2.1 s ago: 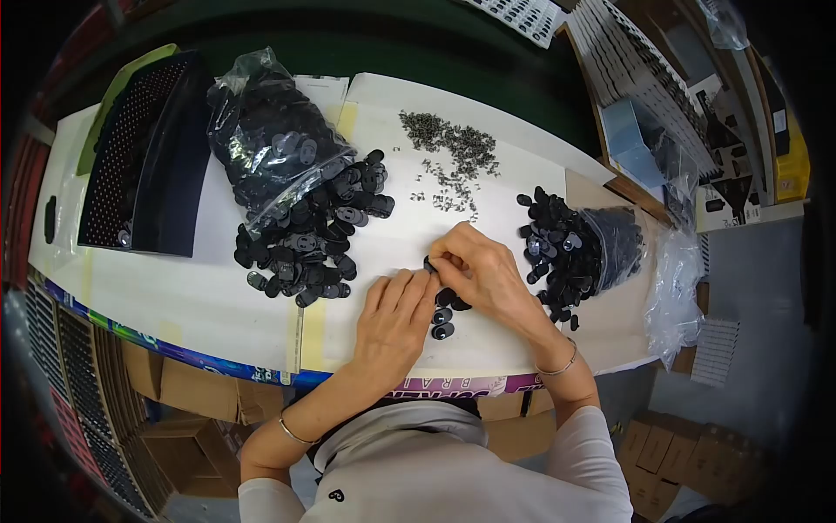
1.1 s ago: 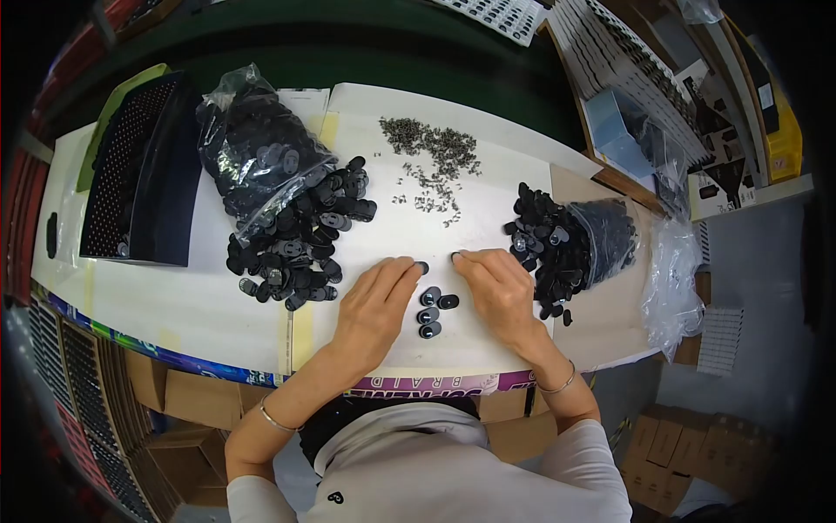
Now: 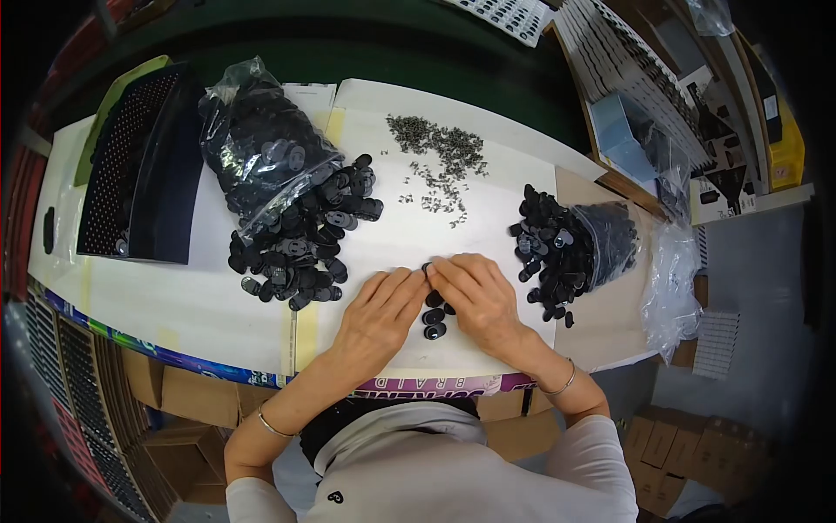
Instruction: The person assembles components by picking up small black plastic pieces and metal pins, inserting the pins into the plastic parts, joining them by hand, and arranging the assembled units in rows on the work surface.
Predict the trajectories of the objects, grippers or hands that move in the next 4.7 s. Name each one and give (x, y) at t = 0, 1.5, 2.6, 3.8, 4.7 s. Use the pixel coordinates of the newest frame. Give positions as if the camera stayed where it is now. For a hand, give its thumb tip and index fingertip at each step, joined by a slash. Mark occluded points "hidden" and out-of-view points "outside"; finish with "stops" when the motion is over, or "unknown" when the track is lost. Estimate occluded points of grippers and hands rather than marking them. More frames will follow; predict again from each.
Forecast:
black oval plastic base: (428, 269) (431, 300) stops
small metal spring pin: hidden hidden hidden (459, 219) (428, 226)
right hand: (447, 295)/(436, 266) (455, 238)/(452, 229) (464, 242)/(460, 234) (466, 225)/(462, 215) (435, 229)/(434, 220)

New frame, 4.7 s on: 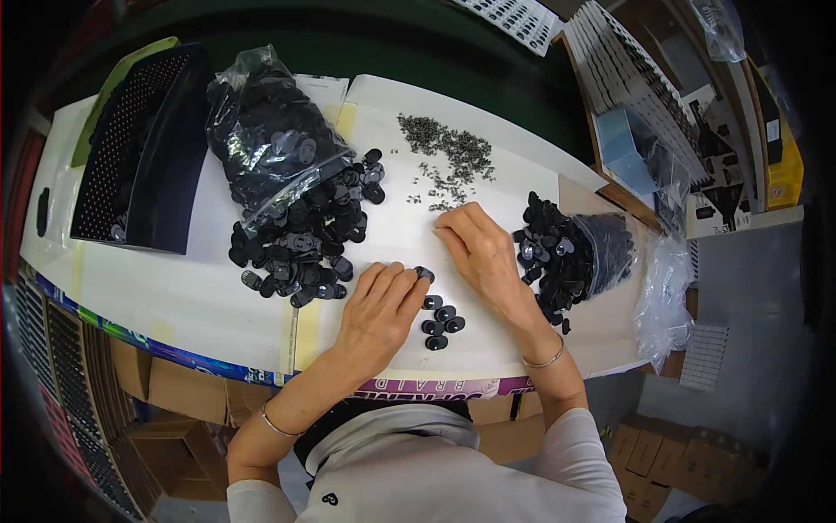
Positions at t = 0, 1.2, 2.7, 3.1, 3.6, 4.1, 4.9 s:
black oval plastic base: (425, 275) hidden (456, 280) (458, 279) (450, 275) (454, 292) (454, 292)
black oval plastic base: hidden hidden (377, 274) (377, 274) (377, 274) (380, 275) (409, 264)
left hand: (408, 304)/(423, 279) (410, 303)/(431, 274) (406, 317)/(431, 289) (411, 317)/(434, 288) (414, 317)/(433, 288) (379, 310)/(393, 287) (407, 279)/(409, 254)
right hand: (442, 231)/(441, 222) (529, 247)/(521, 227) (462, 277)/(460, 265) (457, 279)/(456, 261) (450, 295)/(444, 274) (464, 284)/(461, 264) (461, 253)/(461, 236)

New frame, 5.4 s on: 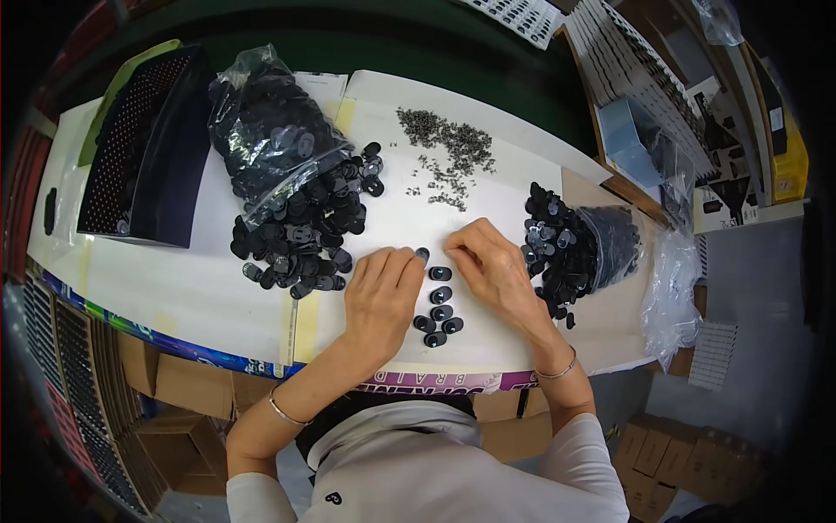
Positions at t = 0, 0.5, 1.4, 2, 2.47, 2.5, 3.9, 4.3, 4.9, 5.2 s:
black oval plastic base: (421, 255) (432, 254) (442, 260) (444, 256) (444, 253) (444, 254) (433, 261) stops
small black plastic cap: hidden hidden hidden hidden (505, 219) (504, 221) (463, 264) (438, 254) (433, 257) hidden
left hand: (419, 274)/(421, 259) (418, 284)/(437, 256) (419, 297)/(437, 266) (414, 293)/(437, 263) (417, 275)/(450, 255) (418, 275)/(450, 256) (402, 295)/(424, 270) (406, 293)/(427, 267) (404, 296)/(427, 269) (393, 276)/(407, 246)
right hand: (454, 252)/(454, 247) (454, 262)/(451, 257) (448, 254)/(447, 249) (510, 225)/(501, 211) (512, 226)/(508, 214) (510, 227)/(506, 215) (476, 277)/(467, 262) (446, 264)/(440, 242) (444, 268)/(437, 252) (448, 296)/(434, 261)

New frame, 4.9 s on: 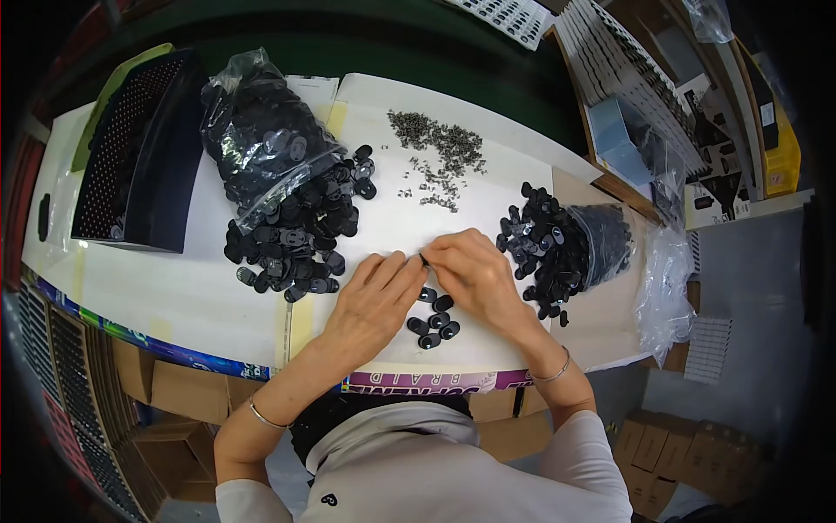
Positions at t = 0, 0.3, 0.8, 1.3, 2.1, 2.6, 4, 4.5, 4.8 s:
black oval plastic base: (425, 259) (428, 264) (438, 289) stops
small metal spring pin: hidden hidden hidden hidden hidden hidden (451, 237) (451, 237) (444, 260)
left hand: (398, 297)/(420, 270) (386, 278)/(400, 247) (350, 240)/(361, 217) (407, 272)/(419, 254) (394, 291)/(404, 275) (394, 295)/(409, 274) (399, 299)/(416, 276) stops
right hand: (437, 269)/(430, 253) (442, 296)/(427, 262) (471, 239)/(466, 214) (441, 255)/(424, 231) (438, 279)/(422, 260) (475, 228)/(467, 209) (472, 219)/(460, 209) (462, 244)/(459, 236) (452, 264)/(454, 257)

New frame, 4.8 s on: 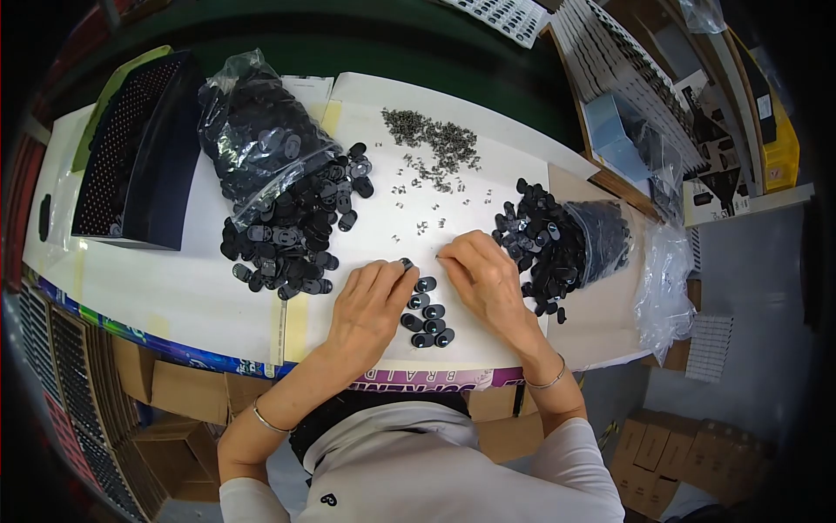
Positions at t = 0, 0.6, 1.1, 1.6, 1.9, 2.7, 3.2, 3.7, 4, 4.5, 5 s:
black oval plastic base: (406, 265) (411, 260) (413, 259) (412, 262) hidden hidden (419, 265) (421, 262) (416, 264) (425, 271) (425, 271)
black oval plastic base: (346, 220) (346, 220) (346, 220) (346, 220) (346, 220) (346, 220) (346, 220) (346, 220) (346, 220) (354, 229) (378, 256)
small black plastic cap: hidden hidden hidden hidden (506, 211) (502, 224) (445, 258) (429, 263) (420, 265) hidden hidden
small metal spring pin: (438, 256) (435, 263) (416, 258) hidden hidden hidden hidden hidden hidden hidden hidden
left hand: (395, 298)/(415, 269) (397, 305)/(416, 272) (397, 301)/(416, 272) (396, 302)/(416, 272) (396, 293)/(427, 265) (405, 291)/(427, 263) (393, 300)/(410, 275) (400, 304)/(418, 273) (398, 303)/(415, 275) (360, 259)/(362, 239) (368, 280)/(385, 253)
right hand: (446, 260)/(448, 253) (443, 263)/(444, 256) (427, 259)/(426, 253) (473, 235)/(469, 229) (506, 213)/(507, 204) (500, 228)/(500, 209) (460, 275)/(452, 262) (434, 271)/(431, 254) (438, 289)/(425, 262) (461, 252)/(449, 232) (477, 222)/(472, 210)

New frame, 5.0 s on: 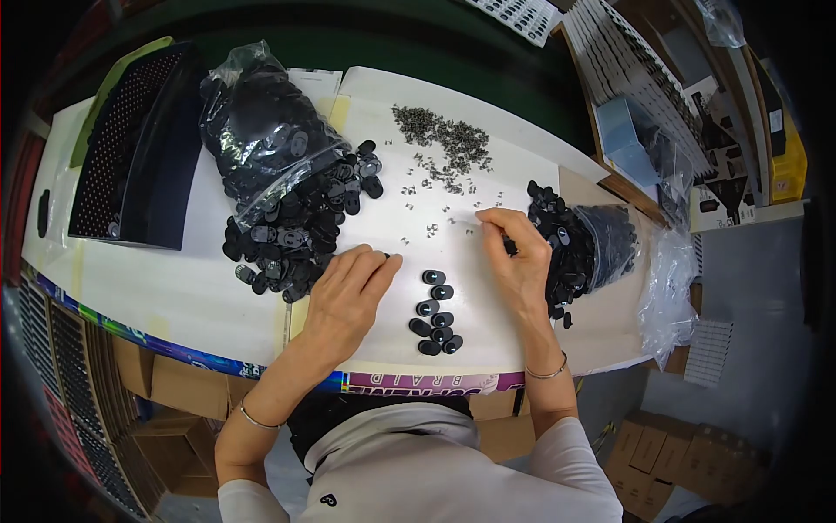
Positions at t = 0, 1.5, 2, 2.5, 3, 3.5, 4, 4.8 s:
black oval plastic base: (387, 259) (432, 270) (432, 271) (433, 274) (434, 277) (439, 271) (436, 271) (428, 289)
small black plastic cap: hidden hidden hidden (511, 236) (451, 253) (445, 266) (436, 269) hidden
small metal spring pin: (469, 233) (438, 270) hidden hidden hidden hidden hidden hidden
left hand: (376, 283)/(394, 257) (414, 312)/(433, 276) (415, 314)/(430, 279) (419, 302)/(444, 272) (408, 310)/(426, 286) (411, 313)/(434, 278) (409, 313)/(432, 278) (349, 220)/(359, 187)
right hand: (489, 225)/(484, 214) (445, 270)/(443, 263) (447, 275)/(441, 268) (521, 247)/(517, 231) (464, 270)/(458, 256) (457, 277)/(448, 255) (456, 295)/(441, 269) (411, 248)/(409, 238)

